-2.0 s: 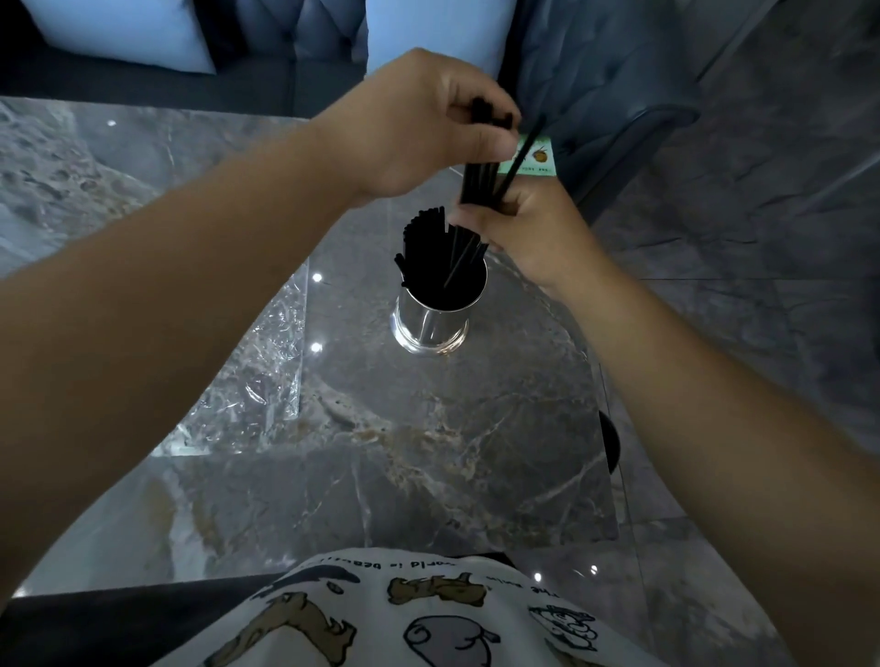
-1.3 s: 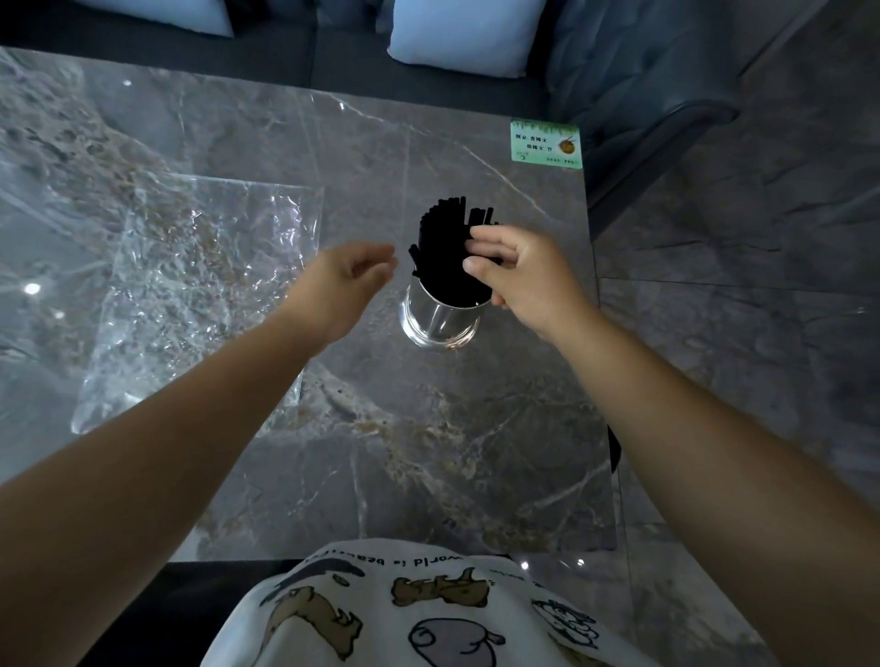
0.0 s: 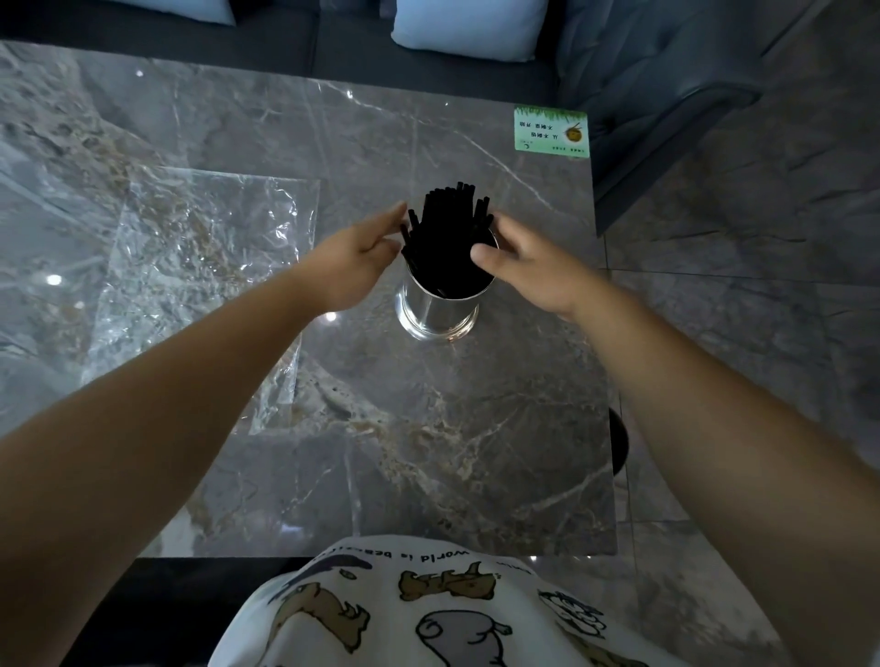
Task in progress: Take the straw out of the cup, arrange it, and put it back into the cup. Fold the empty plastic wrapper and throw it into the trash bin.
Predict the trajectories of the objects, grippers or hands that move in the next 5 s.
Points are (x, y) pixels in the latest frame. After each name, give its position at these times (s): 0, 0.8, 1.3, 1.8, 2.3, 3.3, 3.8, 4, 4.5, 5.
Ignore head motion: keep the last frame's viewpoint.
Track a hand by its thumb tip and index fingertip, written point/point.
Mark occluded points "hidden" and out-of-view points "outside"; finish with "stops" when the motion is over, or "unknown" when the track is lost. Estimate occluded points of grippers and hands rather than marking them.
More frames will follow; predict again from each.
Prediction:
clear plastic wrapper: (204, 286) (204, 286) (204, 286) (211, 302) (240, 299) (231, 306) (252, 317) (253, 312) (248, 305) (252, 304)
left hand: (394, 241)/(405, 204) (430, 248)/(420, 231) (324, 282)/(306, 250) (76, 315)/(83, 298) (122, 237)/(109, 254) (89, 278)/(91, 277) (125, 309)/(126, 281) (122, 295)/(124, 268) (113, 284)/(114, 263) (200, 354)/(200, 310)
right hand: (465, 248)/(471, 210) (452, 240)/(454, 218) (487, 216)/(511, 186) (260, 292)/(273, 282) (298, 260)/(296, 255) (298, 260)/(294, 272) (313, 298)/(305, 284) (312, 291)/(295, 293) (320, 289)/(317, 289) (304, 287)/(316, 281)

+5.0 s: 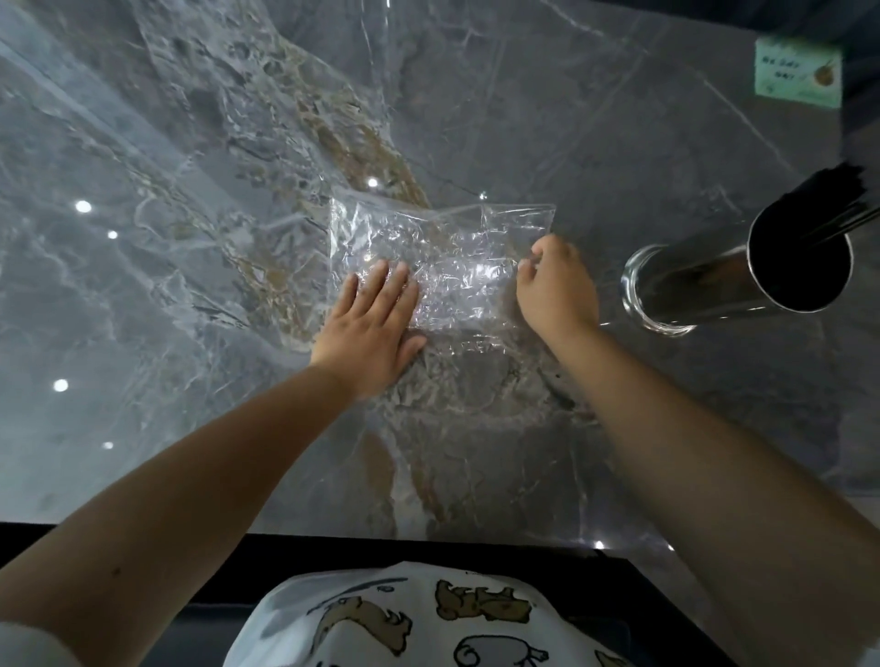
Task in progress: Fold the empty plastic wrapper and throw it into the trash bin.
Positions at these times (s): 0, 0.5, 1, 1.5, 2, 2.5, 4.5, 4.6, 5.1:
clear plastic wrapper: (440, 272) (433, 268) (442, 265) (438, 272) (447, 314) (467, 336) (427, 413) (425, 410) (420, 368)
left hand: (421, 333)/(408, 280) (427, 337)/(410, 278) (434, 268)/(414, 202) (408, 268)/(416, 202) (450, 463)/(431, 372) (383, 392)/(395, 383) (393, 488)/(393, 447) (373, 528)/(376, 493) (420, 388)/(433, 327)
right hand: (530, 261)/(537, 253) (449, 258)/(478, 204) (446, 257)/(475, 204) (505, 248)/(515, 247) (517, 348)/(523, 356) (596, 350)/(608, 313) (525, 442)/(519, 441) (522, 440)/(513, 440) (486, 445)/(474, 418)

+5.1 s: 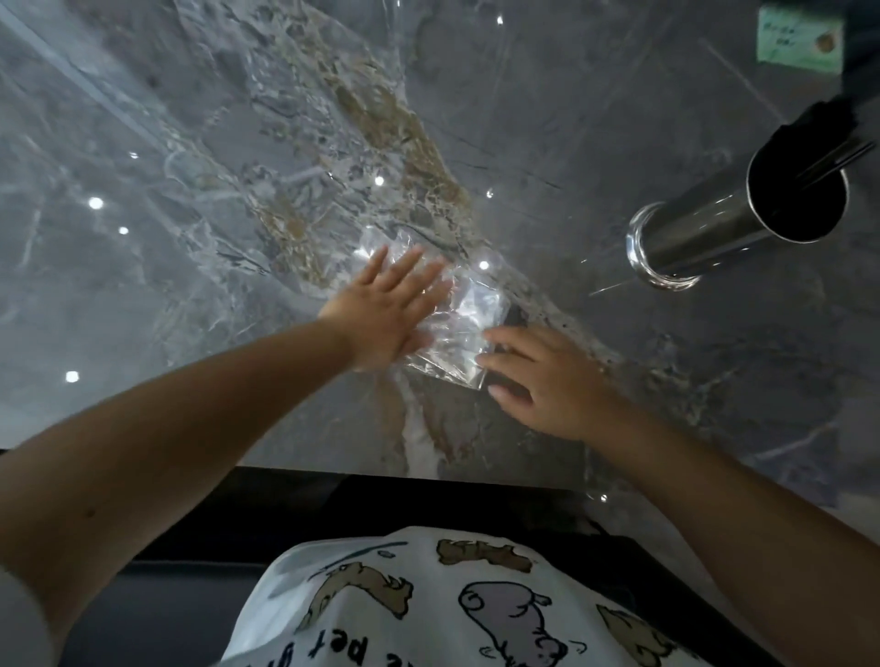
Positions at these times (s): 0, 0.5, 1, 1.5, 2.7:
clear plastic wrapper: (433, 309) (432, 308) (449, 339) (587, 410) (835, 422)
left hand: (432, 330)/(446, 273) (429, 339)/(439, 281) (457, 284)/(459, 204) (572, 331)/(553, 334) (866, 397)/(822, 390)
right hand: (495, 383)/(484, 358) (478, 316)/(486, 292) (520, 322)/(528, 303) (687, 383)/(660, 368) (869, 464)/(876, 468)

